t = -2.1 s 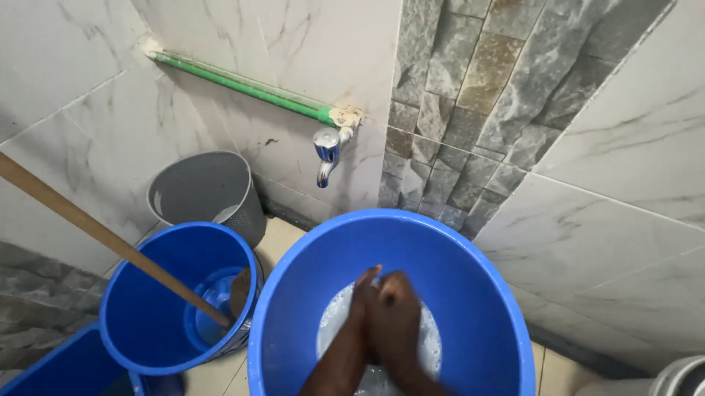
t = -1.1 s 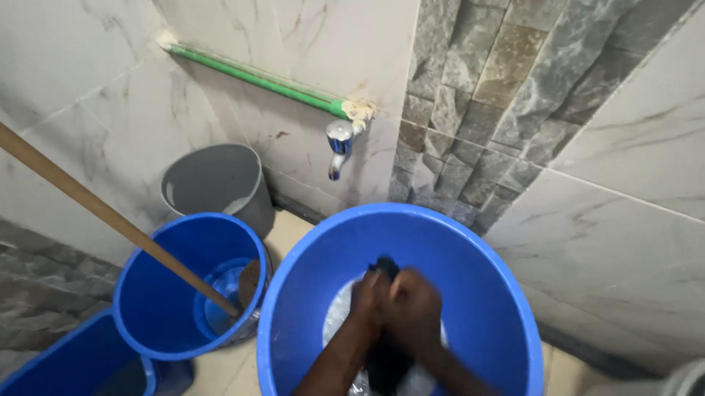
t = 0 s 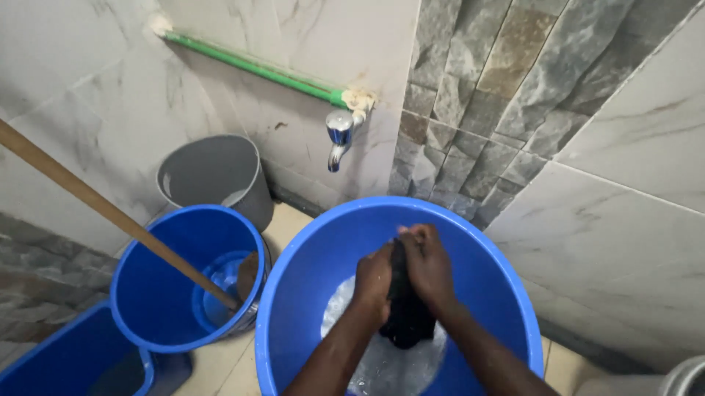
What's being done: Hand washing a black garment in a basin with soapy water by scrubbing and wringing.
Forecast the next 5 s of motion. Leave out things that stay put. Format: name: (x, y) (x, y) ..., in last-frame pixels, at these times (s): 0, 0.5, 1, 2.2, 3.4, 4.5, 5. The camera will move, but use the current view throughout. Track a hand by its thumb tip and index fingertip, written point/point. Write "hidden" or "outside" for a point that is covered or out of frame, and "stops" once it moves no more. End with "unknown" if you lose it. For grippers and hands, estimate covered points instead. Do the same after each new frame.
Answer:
black garment: (404, 303) (416, 304) (393, 269) (412, 261) (393, 307) (397, 291) (409, 317)
left hand: (397, 258)/(398, 263) (393, 273)/(396, 260) (438, 276)/(422, 280) (384, 242)/(400, 236) (375, 268)/(388, 277) (382, 312)/(380, 279) (408, 312)/(400, 280)
right hand: (402, 228)/(408, 232) (369, 306)/(366, 322) (405, 280)/(413, 282) (432, 215)/(426, 216) (408, 266)/(396, 267) (397, 324)/(398, 297) (419, 311)/(420, 305)

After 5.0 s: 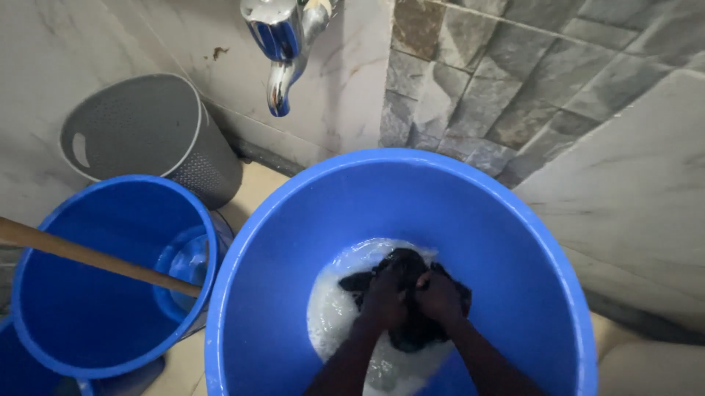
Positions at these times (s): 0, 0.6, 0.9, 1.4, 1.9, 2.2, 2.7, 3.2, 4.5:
black garment: (408, 297) (412, 306) (411, 337) (414, 337) (410, 298) (417, 292) (417, 294) (408, 291) (404, 309)
left hand: (406, 292)/(399, 263) (379, 294)/(367, 297) (399, 281)/(393, 290) (405, 271)/(401, 276) (418, 234)/(408, 244) (406, 237)/(400, 242) (401, 234)/(397, 238) (387, 229)/(390, 229) (403, 241)/(410, 245)
right hand: (418, 291)/(418, 287) (444, 261)/(432, 243) (437, 286)/(429, 261) (413, 305)/(418, 301) (431, 229)/(425, 237) (445, 221)/(439, 235) (441, 226)/(441, 243) (429, 238)/(431, 256) (406, 257)/(406, 253)

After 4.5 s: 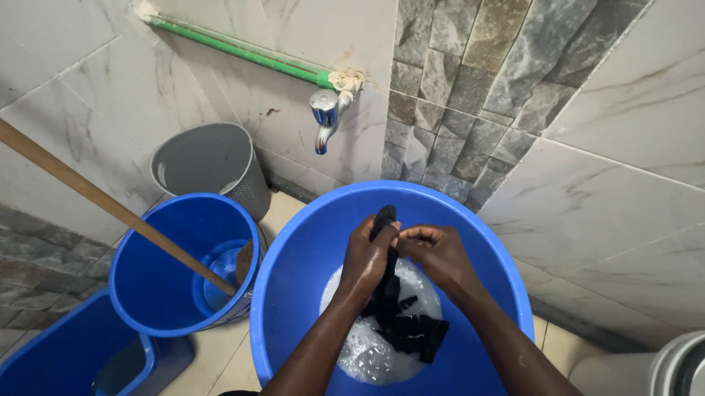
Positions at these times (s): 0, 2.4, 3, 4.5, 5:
black garment: (393, 295) (386, 278) (385, 284) (400, 284) (358, 314)
cream soap bar: hidden (584, 344) (405, 248) hidden (383, 264)
left hand: (392, 225)/(400, 230) (372, 217)/(365, 217) (388, 222)/(385, 224) (394, 248)/(405, 253) (380, 260)/(388, 244)
right hand: (395, 242)/(396, 238) (624, 319)/(619, 332) (405, 255)/(400, 248) (401, 235)/(405, 248) (363, 269)/(374, 251)

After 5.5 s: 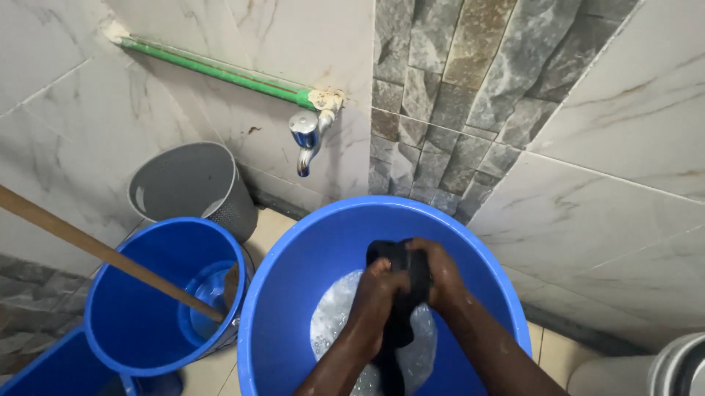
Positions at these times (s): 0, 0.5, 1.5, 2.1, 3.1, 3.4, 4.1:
black garment: (402, 291) (373, 296) (375, 285) (377, 269) (384, 290) (393, 283) (400, 297)
cream soap bar: (383, 278) (394, 262) (407, 273) (427, 274) (415, 260) (429, 241) hidden
left hand: (412, 284)/(407, 271) (377, 260)/(382, 258) (360, 260)/(356, 249) (354, 233)/(353, 234) (381, 253)/(386, 262) (391, 245)/(404, 252) (391, 254)/(404, 255)
right hand: (410, 245)/(414, 252) (372, 250)/(387, 256) (402, 290)/(392, 277) (395, 285)/(397, 270) (391, 236)/(400, 261) (392, 246)/(394, 241) (395, 256)/(400, 253)

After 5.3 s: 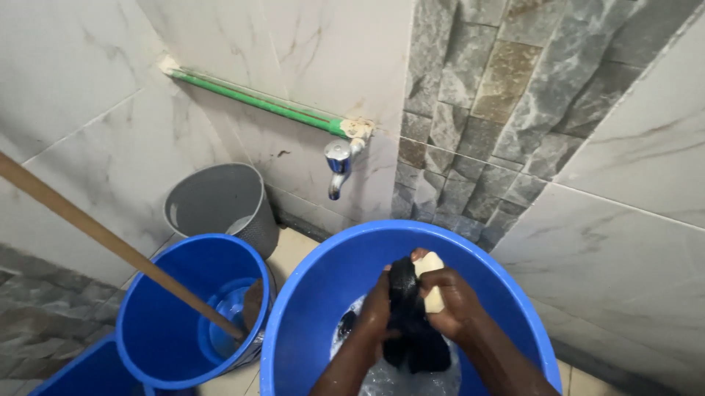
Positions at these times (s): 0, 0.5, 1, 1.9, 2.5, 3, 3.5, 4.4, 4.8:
black garment: (409, 319) (405, 316) (407, 307) (419, 295) (395, 287) (389, 288) (406, 287) (400, 306) (404, 295)
cream soap bar: (431, 282) (428, 280) (443, 284) (476, 273) (429, 305) (434, 299) (472, 273) (427, 281) (448, 281)
left hand: (386, 266)/(405, 276) (392, 254)/(409, 282) (391, 259)/(395, 276) (405, 285)/(400, 289) (398, 256)/(393, 249) (398, 257)/(393, 248) (400, 274)/(402, 266) (381, 246)/(392, 250) (400, 270)/(393, 264)
right hand: (423, 295)/(414, 257) (409, 253)/(414, 243) (422, 276)/(422, 257) (457, 266)/(458, 236) (413, 327)/(416, 304) (414, 311)/(411, 287) (457, 236)/(461, 240) (418, 278)/(428, 248) (420, 287)/(423, 252)

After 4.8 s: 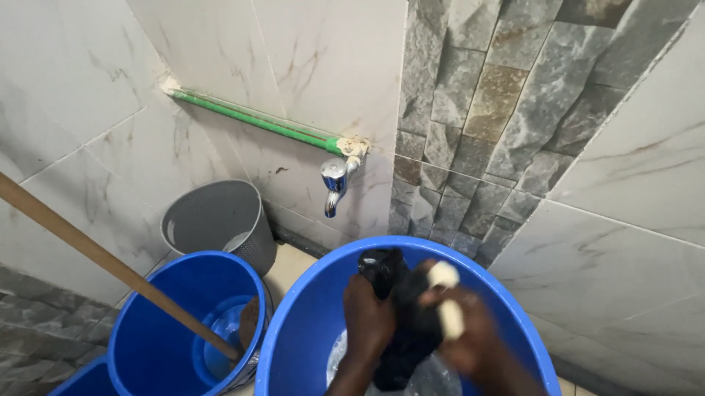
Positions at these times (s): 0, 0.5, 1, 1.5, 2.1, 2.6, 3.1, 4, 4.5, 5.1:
black garment: (403, 314) (401, 283) (399, 308) (397, 321) (391, 315) (391, 296) (387, 303) (398, 307) (393, 313) (397, 321)
cream soap bar: (447, 299) (425, 288) (417, 330) (426, 301) (427, 294) (428, 288) (448, 311) (445, 312) (444, 313) (425, 301)
right hand: (419, 305)/(421, 269) (405, 277)/(416, 274) (416, 276)/(401, 291) (408, 289)/(415, 285) (403, 313)/(389, 313) (412, 283)/(398, 293) (417, 308)/(424, 302) (428, 287)/(425, 303) (432, 294)/(423, 306) (404, 306)/(407, 295)

